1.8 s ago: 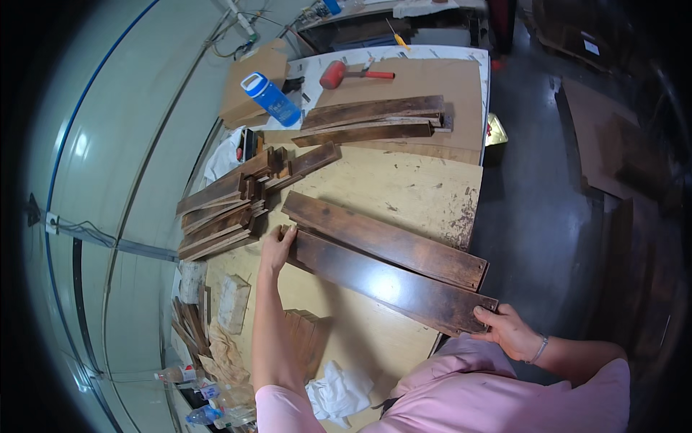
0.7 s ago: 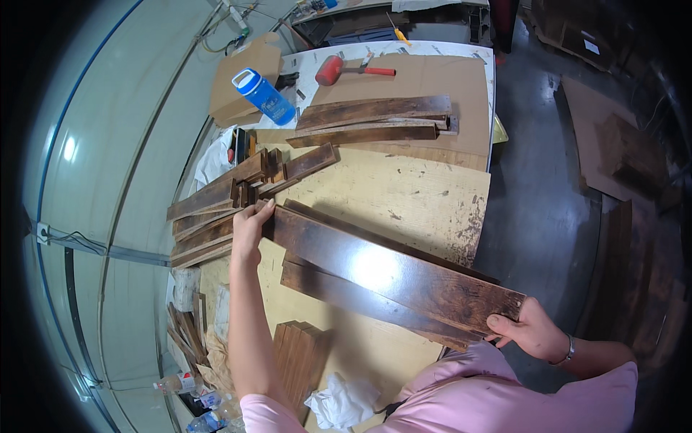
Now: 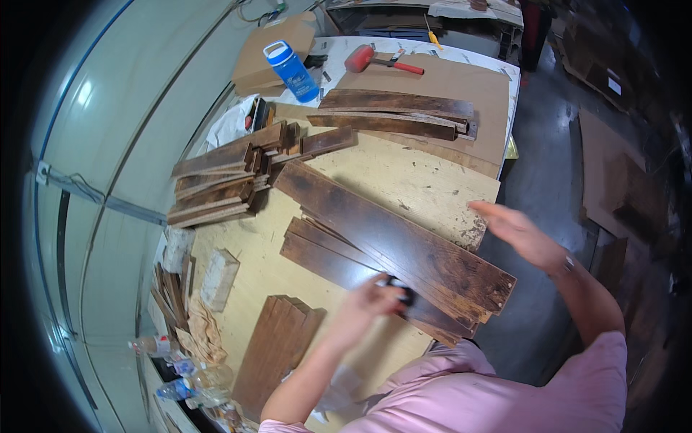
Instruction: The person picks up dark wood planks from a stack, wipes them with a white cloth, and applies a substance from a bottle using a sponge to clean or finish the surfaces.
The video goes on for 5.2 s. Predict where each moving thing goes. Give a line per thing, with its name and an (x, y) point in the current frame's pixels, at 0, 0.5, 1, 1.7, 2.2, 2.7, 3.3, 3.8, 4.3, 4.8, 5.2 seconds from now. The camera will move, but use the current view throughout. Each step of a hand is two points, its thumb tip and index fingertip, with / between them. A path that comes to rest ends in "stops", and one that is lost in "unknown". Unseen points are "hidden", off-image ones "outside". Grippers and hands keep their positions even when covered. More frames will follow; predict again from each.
dark glossy wood plank: (400, 233) (391, 219) (382, 216) (376, 220) stops
white cloth: (337, 392) (337, 392) (304, 404) (409, 268) (391, 231) (412, 293) (315, 401) (289, 431) outside stops
dark wood plank with orange patch: hidden hidden hidden hidden hidden hidden hidden (288, 372) (293, 367) (296, 373) (293, 390)
left hand: (396, 297)/(386, 275) (445, 293)/(442, 281) (345, 365)/(330, 350) (423, 275)/(430, 244) (388, 249)/(401, 235) (391, 302)/(397, 286) (290, 398)/(304, 390) (292, 431)/(287, 422) outside outside outside
right hand: (486, 222)/(473, 207) (422, 239)/(416, 234) (414, 270)/(406, 199) (439, 283)/(427, 239) (425, 287)/(434, 248) (422, 284)/(430, 252) (340, 353)/(331, 331) (309, 358)/(298, 352) (307, 347)/(296, 344) (312, 362)/(302, 357) (320, 388)/(331, 392)

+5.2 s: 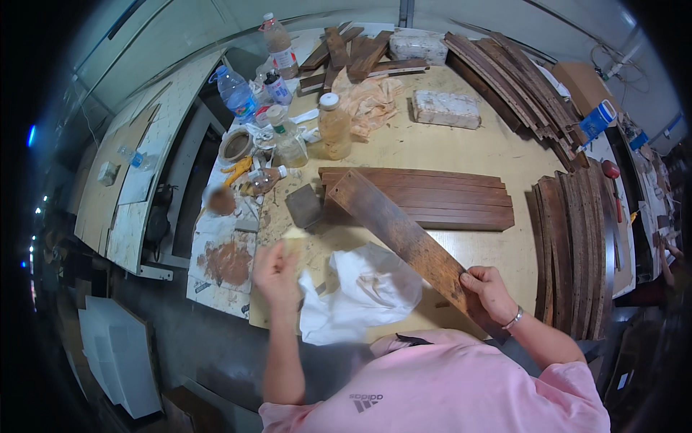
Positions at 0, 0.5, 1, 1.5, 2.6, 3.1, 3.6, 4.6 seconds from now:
white cloth: (355, 292) (355, 292) (355, 292) (355, 292) (355, 292) (355, 292) (368, 290) (492, 299)
small yellow sponge: (292, 239) (437, 234) (458, 218) (505, 241) (489, 202) (263, 215) (241, 272) (241, 272)
dark wood plank with orange patch: (416, 247) (457, 254) (475, 256) (500, 216) (488, 246) (452, 280) (449, 249) (494, 226)
left hand: (294, 255)/(286, 244) (419, 244)/(420, 239) (439, 226)/(439, 222) (485, 246)/(490, 236) (469, 206)/(471, 203) (265, 222)/(257, 219) (356, 296)/(357, 272) (476, 265)/(480, 266)
right hand: (460, 276)/(461, 289) (492, 297)/(488, 309) (504, 302)/(497, 313) (515, 238)/(504, 247) (484, 264)/(482, 287) (492, 302)/(494, 323) (485, 275)/(487, 292) (512, 279)/(509, 291)

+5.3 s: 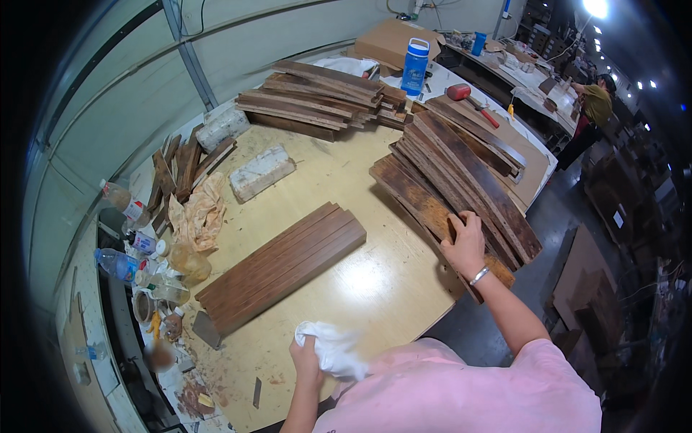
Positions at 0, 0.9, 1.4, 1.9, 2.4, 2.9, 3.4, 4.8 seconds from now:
white cloth: (333, 349) (336, 340) (427, 210) (387, 175) (326, 245) (310, 379) (290, 334) (323, 311)
dark brown wood plank: hidden hidden hidden hidden hidden (289, 288) (288, 322) (321, 238)
left hand: (313, 331)/(315, 326) (319, 326)/(314, 315) (420, 224)/(435, 208) (399, 176)/(406, 167) (312, 242)/(312, 226) (305, 376)/(294, 367) (331, 334)/(318, 313) (351, 326)/(349, 307)
right hand: (447, 238)/(453, 217) (433, 240)/(453, 206) (438, 251)/(451, 228) (439, 252)/(455, 227) (438, 237)/(456, 217) (323, 278)/(320, 270) (326, 322)/(338, 319) (343, 242)/(338, 253)

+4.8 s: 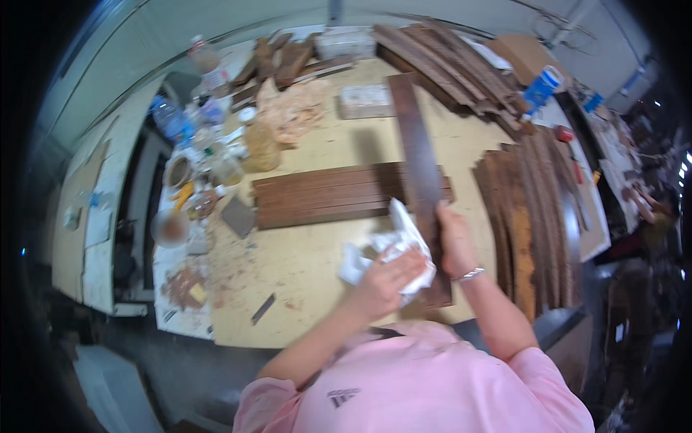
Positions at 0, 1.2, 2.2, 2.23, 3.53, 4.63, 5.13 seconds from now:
white cloth: (391, 258) (381, 288) stops
small yellow sponge: (197, 292) (201, 288) (318, 184) (327, 186) (457, 309) (433, 240) (448, 268)
dark brown wood plank: (422, 189) (425, 191) (402, 248) (404, 247) (455, 169) (416, 198) (408, 204)
left hand: (412, 285)/(423, 265) (202, 289)/(201, 295) (308, 191)/(306, 176) (319, 199)/(318, 184) (433, 309)/(437, 301) (396, 241)/(395, 234) (406, 267)/(416, 251)
right hand: (442, 204)/(428, 211) (445, 213)/(427, 222) (445, 281)/(455, 301) (447, 281)/(456, 301) (469, 173)/(452, 184) (438, 210)/(423, 227) (429, 219)/(414, 239)

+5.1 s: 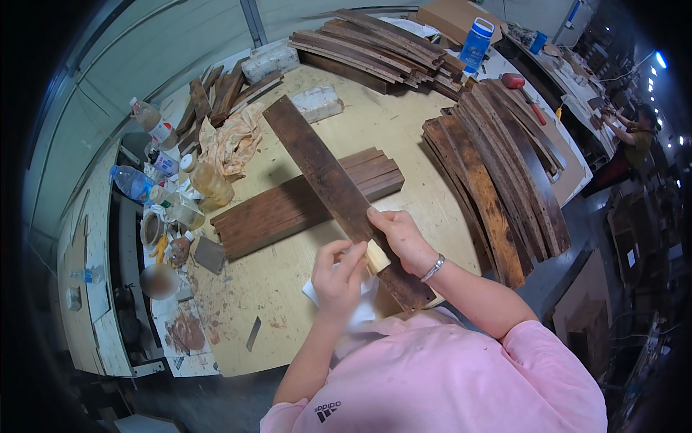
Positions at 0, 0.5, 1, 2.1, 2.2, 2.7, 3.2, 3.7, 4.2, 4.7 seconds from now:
white cloth: (351, 303) (351, 303) (351, 303) (351, 303) (351, 303) (339, 254) (315, 208) (293, 203) (265, 153) (386, 303)
small yellow sponge: (376, 257) (384, 268) (337, 239) (213, 310) stops
dark brown wood plank: (346, 200) (346, 205) (339, 218) (353, 219) (352, 220) (372, 216) (375, 223) (397, 203) (372, 250) (408, 180)
left hand: (361, 262)/(363, 245) (373, 279)/(379, 264) (336, 254)/(336, 243) (215, 311)/(205, 305) (223, 313)/(207, 305) (356, 281)/(353, 264) (339, 232)/(342, 209) (291, 204)/(284, 187) (270, 153)/(251, 134) (395, 308)/(403, 281)
right hand: (370, 208)/(363, 232) (374, 217)/(372, 239) (370, 233)/(377, 251) (385, 234)/(385, 252) (384, 234)/(388, 254) (400, 229)/(397, 248) (414, 244)/(421, 264) (417, 232)/(404, 240) (401, 241)/(356, 277) (423, 179)/(395, 189)

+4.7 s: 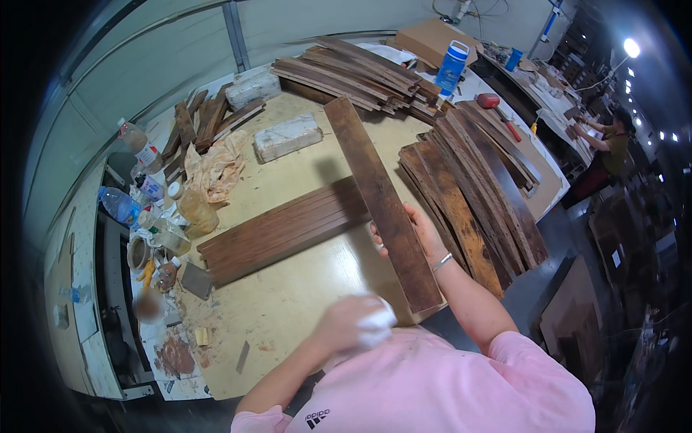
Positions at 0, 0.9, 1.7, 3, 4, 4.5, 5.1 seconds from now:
white cloth: (370, 323) (343, 309) (346, 313) (300, 283) (286, 288) (292, 289) (292, 289)
small yellow sponge: (201, 337) (201, 337) (201, 337) (201, 337) (201, 337) (203, 333) (218, 311)
dark brown wood plank: (386, 206) (461, 208) (467, 206) stops
dark brown wood plank: hidden hidden (307, 244) (312, 297) (332, 189) (357, 197) (342, 255)
left hand: (379, 327)/(385, 302) (336, 308)/(337, 293) (342, 313)/(345, 297) (311, 286)/(302, 262) (285, 288)/(274, 272) (203, 343)/(194, 338) (222, 322)/(214, 316)
right hand: (400, 204)/(374, 214) (465, 238)/(472, 217) (459, 266)/(455, 255) (349, 297)/(357, 299) (372, 227)/(365, 238) (387, 236)/(397, 253) (391, 275)/(403, 290)

